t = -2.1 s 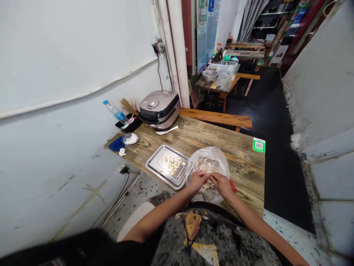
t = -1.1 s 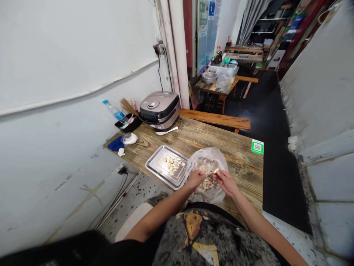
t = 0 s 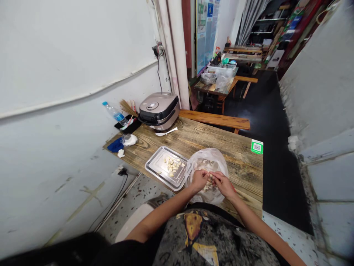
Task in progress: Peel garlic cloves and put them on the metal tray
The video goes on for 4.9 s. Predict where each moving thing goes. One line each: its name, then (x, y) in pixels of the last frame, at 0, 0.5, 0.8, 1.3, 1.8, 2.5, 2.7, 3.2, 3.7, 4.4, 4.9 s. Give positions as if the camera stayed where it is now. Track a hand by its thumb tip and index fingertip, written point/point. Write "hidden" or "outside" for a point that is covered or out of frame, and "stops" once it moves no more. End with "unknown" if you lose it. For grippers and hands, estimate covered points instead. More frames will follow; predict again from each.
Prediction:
garlic clove: (210, 174) (211, 174) (220, 169) (213, 173) (211, 174) (211, 174) (211, 175) (217, 170) (214, 176) stops
right hand: (213, 177)/(208, 173) (212, 176)/(210, 173) (220, 169)/(218, 169) (215, 174)/(213, 172) (214, 178)/(210, 176) (213, 176)/(210, 176) (212, 177)/(210, 176) (217, 173)/(216, 169) (216, 176)/(211, 173) (214, 175)/(211, 172) (213, 175)/(213, 173)

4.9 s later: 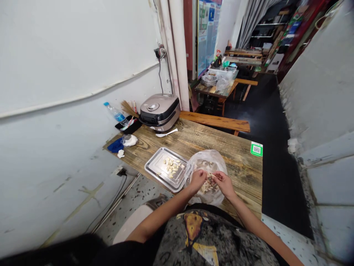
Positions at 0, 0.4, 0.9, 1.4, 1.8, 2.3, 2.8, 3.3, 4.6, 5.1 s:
left hand: (206, 174)/(209, 178) (211, 176)/(213, 177) (211, 177)/(213, 180) (209, 176)/(211, 177) (207, 179)/(210, 180) (211, 178)/(212, 183) (208, 177)/(210, 182) (207, 175)/(209, 179) (215, 171)/(213, 174) (214, 171)/(213, 175)

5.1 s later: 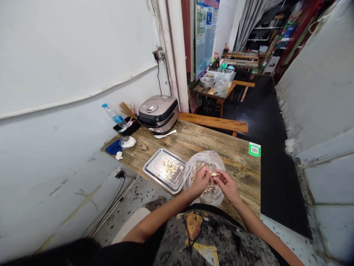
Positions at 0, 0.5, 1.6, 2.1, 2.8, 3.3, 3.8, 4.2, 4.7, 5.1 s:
garlic clove: (214, 174) (214, 175) (181, 167) hidden hidden hidden hidden hidden hidden hidden
left hand: (213, 171)/(212, 175) (213, 174)/(212, 176) (184, 168)/(184, 168) (209, 179)/(209, 180) (211, 177)/(210, 180) (210, 179)/(209, 182) (211, 178)/(209, 180) (210, 178)/(208, 181) (210, 178)/(212, 175) (211, 177)/(213, 177)
right hand: (215, 178)/(214, 170) (215, 172)/(215, 181) (208, 178)/(206, 176) (209, 178)/(207, 175) (212, 179)/(210, 177) (212, 183)/(208, 181) (210, 179)/(209, 177) stops

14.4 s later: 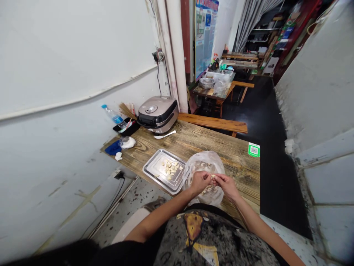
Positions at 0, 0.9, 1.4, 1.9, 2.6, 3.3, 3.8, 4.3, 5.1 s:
garlic clove: (213, 176) (214, 178) (182, 174) (171, 167) hidden hidden hidden hidden hidden
garlic clove: hidden hidden hidden hidden (206, 182) (208, 178) (210, 177) (211, 178) (214, 180)
left hand: (212, 176)/(214, 178) (213, 180)/(215, 180) (186, 176)/(185, 177) (175, 167)/(175, 170) (207, 182)/(206, 182) (208, 177)/(208, 177) (209, 176)/(208, 175) (209, 176)/(209, 175) (212, 178)/(212, 178)
right hand: (215, 177)/(212, 175) (215, 176)/(215, 181) (212, 183)/(210, 187) (209, 179)/(208, 179) (207, 181)/(208, 187) (210, 180)/(207, 181) (212, 181)/(210, 179) (214, 180)/(211, 178) (215, 176)/(213, 180)

